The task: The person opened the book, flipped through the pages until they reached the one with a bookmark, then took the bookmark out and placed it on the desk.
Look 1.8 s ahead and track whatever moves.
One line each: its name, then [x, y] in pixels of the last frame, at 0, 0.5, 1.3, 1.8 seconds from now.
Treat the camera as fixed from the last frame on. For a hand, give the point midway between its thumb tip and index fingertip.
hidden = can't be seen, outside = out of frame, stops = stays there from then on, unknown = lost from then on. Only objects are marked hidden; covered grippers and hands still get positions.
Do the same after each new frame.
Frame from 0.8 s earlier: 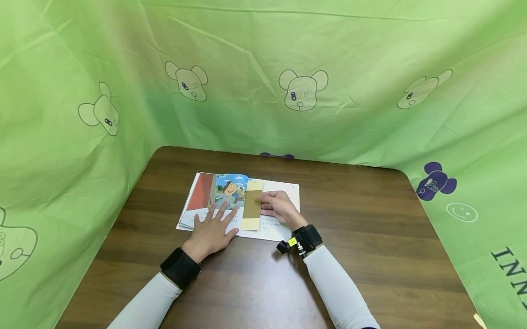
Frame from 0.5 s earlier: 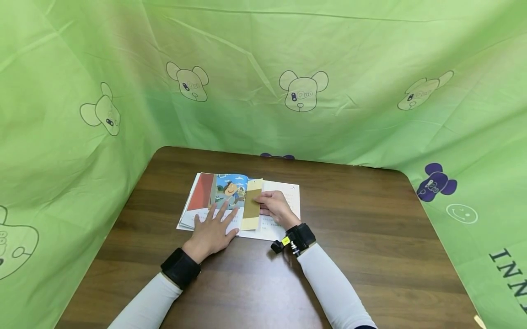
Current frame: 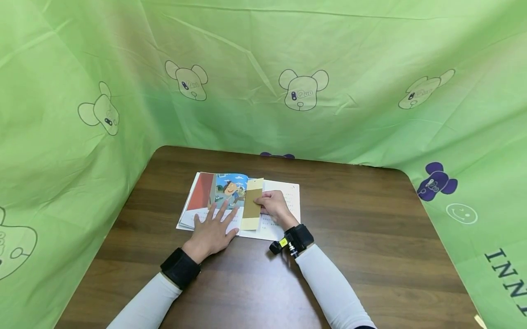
tan and cream bookmark: [253, 204] [268, 206] [322, 208] [328, 210]
right hand: [259, 202] [277, 204] [333, 208] [339, 209]

